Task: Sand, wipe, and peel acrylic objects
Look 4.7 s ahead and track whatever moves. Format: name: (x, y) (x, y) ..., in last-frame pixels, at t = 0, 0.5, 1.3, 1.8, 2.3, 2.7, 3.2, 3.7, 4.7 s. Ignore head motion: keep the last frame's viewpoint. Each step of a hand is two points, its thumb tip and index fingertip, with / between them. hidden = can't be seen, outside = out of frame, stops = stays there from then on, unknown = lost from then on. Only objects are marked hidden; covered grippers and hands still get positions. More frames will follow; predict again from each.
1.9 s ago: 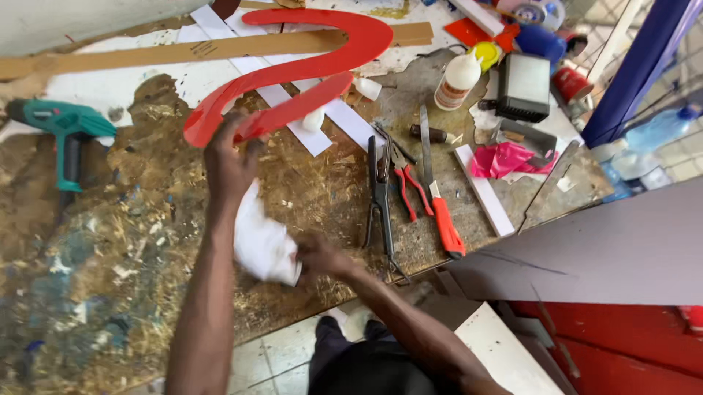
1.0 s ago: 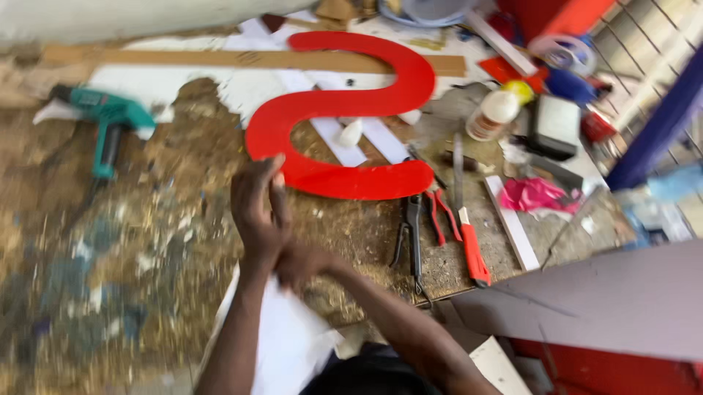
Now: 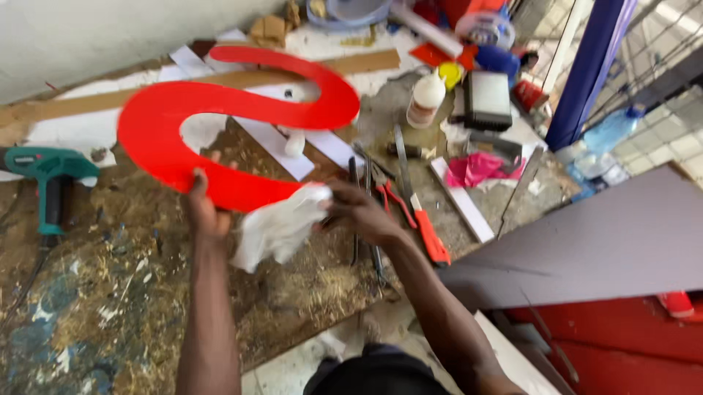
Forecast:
red acrylic letter S: (244, 104) (130, 150) (204, 219) stops
white cloth: (280, 227) (371, 166) (326, 204) (293, 206) (286, 248) (297, 241) stops
small white glue bottle: (295, 143) (295, 143) (295, 143) (295, 143) (295, 143) (295, 143) (295, 143) (302, 136) (420, 131)
small white glue bottle: (342, 107) (342, 107) (342, 107) (342, 107) (342, 107) (342, 107) (338, 102) (343, 108) (439, 129)
small brown paper scrap: hidden (206, 179) (206, 179) (207, 182) (251, 135) hidden hidden hidden hidden
left hand: (197, 165)/(197, 149) (120, 295)/(118, 267) (253, 334)/(276, 338) (213, 187)/(204, 175) (258, 141)/(244, 129) (293, 128)/(285, 106) (279, 167)/(269, 148) (313, 144)/(289, 122) (404, 129)/(409, 108)
right hand: (323, 208)/(322, 206) (368, 174)/(363, 166) (297, 240)/(296, 236) (303, 215)/(299, 215) (311, 231)/(311, 233) (314, 203)/(306, 194) (339, 117)/(335, 101) (337, 127)/(334, 116) (461, 131)/(465, 106)

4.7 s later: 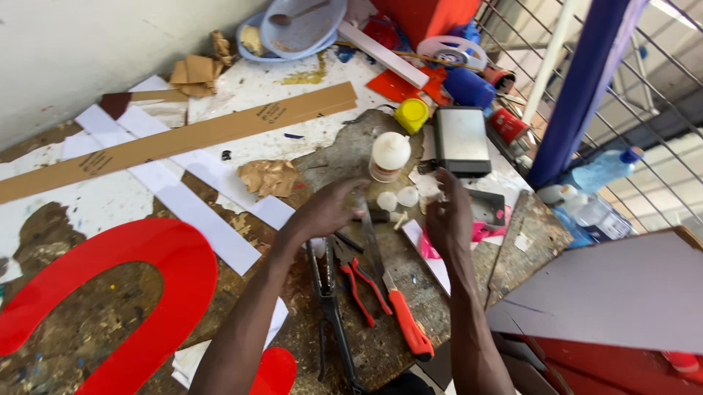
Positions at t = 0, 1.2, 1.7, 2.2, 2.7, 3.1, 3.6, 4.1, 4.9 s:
white cloth: (272, 320) (272, 320) (272, 320) (272, 320) (272, 320) (272, 320) (272, 320) (272, 320) (244, 388)
white acrylic strip: (167, 188) (134, 182) (161, 205) (196, 204) (329, 124) (306, 149) stops
white acrylic strip: (214, 173) (207, 171) (182, 191) (225, 201) (351, 114) (330, 130) stops
crumpled brown paper: (269, 177) (269, 177) (269, 177) (269, 177) (233, 159) (249, 166) (249, 202) (185, 85) (185, 85)
left hand: (363, 216)/(368, 185) (241, 252)/(241, 248) (259, 249)/(260, 239) (180, 205)/(204, 199) (249, 173)/(246, 160) (257, 178)/(241, 150) (246, 202)/(249, 190) (224, 272)/(228, 278) outside
right hand: (431, 208)/(433, 178) (239, 212)/(235, 198) (223, 246)/(220, 215) (368, 231)/(334, 213) (408, 122)/(393, 83) (315, 163)/(299, 135) (262, 212)/(232, 191) (268, 186)/(260, 140) outside

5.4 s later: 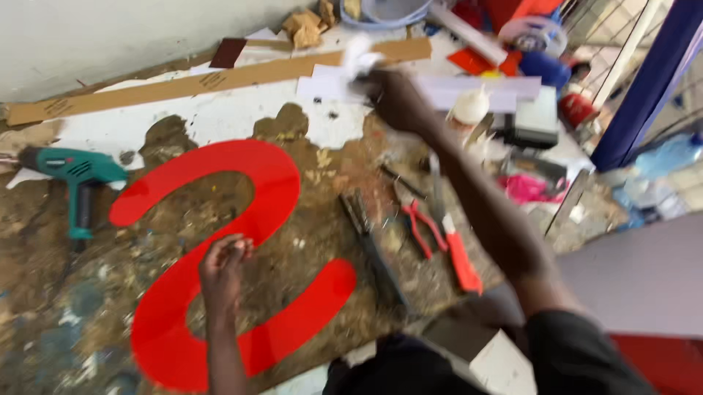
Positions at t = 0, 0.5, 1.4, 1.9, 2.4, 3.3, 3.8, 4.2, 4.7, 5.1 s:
white cloth: (359, 60) (438, 76) (467, 32) (388, 112) (395, 109) (405, 105) stops
black hair straightener: (371, 250) (371, 250) (294, 235) (297, 237) (298, 223) (375, 194) (410, 185) (401, 188) stops
left hand: (244, 249)/(245, 245) (333, 259)/(324, 262) (301, 247)/(257, 241) (303, 235)/(259, 230) (301, 226)/(266, 222) (364, 193)/(360, 186) (353, 199)/(355, 187) (375, 218)/(382, 215) (329, 207)/(330, 205) (318, 176)/(322, 174)
right hand: (375, 103)/(354, 95) (416, 101)/(398, 88) (426, 79)/(418, 75) (388, 83)/(384, 76) (341, 78)/(333, 83) (385, 238)/(387, 207) (424, 219)/(418, 202) (382, 222)/(379, 209) (412, 157)/(414, 144) (357, 148)/(348, 135)

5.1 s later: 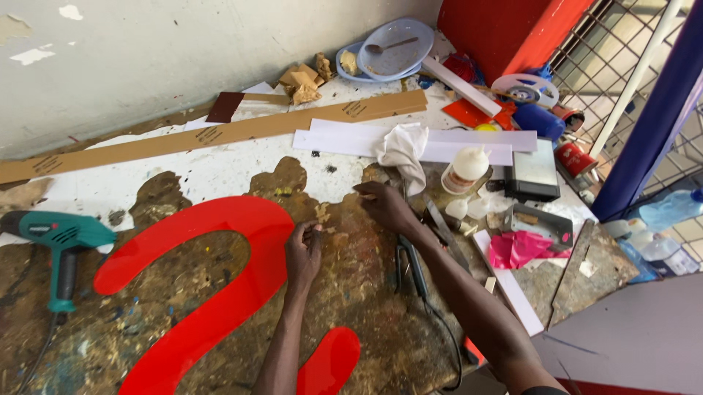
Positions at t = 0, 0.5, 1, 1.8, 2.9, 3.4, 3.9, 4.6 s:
long brown paper-backed acrylic strip: (214, 135) (236, 124) (243, 129) (197, 279) (194, 327) (53, 331) (75, 360) (60, 372)
left hand: (317, 230)/(321, 227) (338, 200)/(316, 189) (341, 203)/(322, 196) (312, 298)/(318, 288) (308, 330)/(264, 302) (266, 335)/(237, 310) (274, 359)/(278, 323) (234, 377)/(264, 328)
right hand: (357, 201)/(347, 187) (339, 120)/(328, 98) (326, 110)/(317, 108) (328, 299)/(316, 273) (404, 298)/(398, 288) (362, 331)/(352, 321) (318, 361)/(310, 347) outside/(300, 394)

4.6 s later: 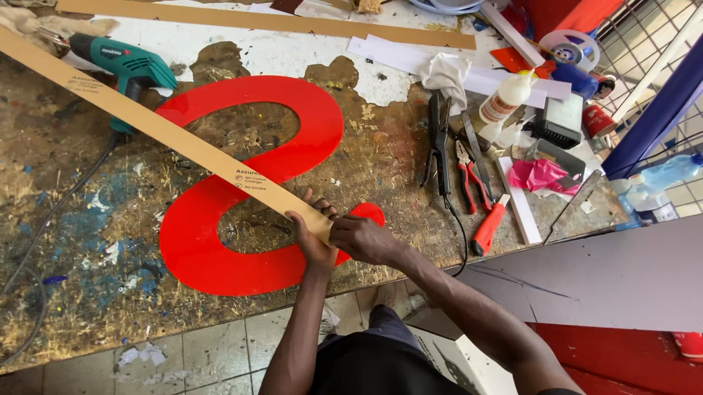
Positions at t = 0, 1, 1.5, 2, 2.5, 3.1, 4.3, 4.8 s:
long brown paper-backed acrylic strip: (165, 132) (171, 132) (180, 133) (169, 138) (165, 133) (159, 131) (166, 133) (167, 135)
right hand: (330, 246)/(330, 245) (326, 248)/(330, 248) (325, 245)/(330, 245) (328, 248)/(333, 248) (334, 250)/(333, 248) (333, 245)/(334, 240) (341, 228)/(345, 227) (335, 235)/(335, 236)

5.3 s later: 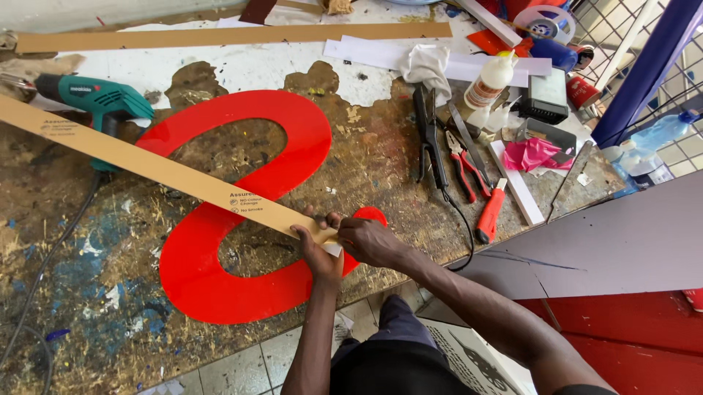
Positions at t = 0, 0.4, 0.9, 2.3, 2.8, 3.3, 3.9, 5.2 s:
left hand: (289, 230)/(308, 209) (288, 230)/(308, 209) (288, 231)/(308, 209) (291, 226)/(320, 210) (292, 223)/(321, 208) (319, 215)/(319, 211) (353, 222)/(325, 221) (277, 220)/(271, 214)
right hand: (340, 248)/(342, 248) (346, 246)/(343, 246) (340, 248)/(342, 243) (354, 196)/(354, 200) (340, 237)/(337, 240) (338, 214)/(333, 216) (317, 196)/(307, 197) (355, 251)/(343, 209)

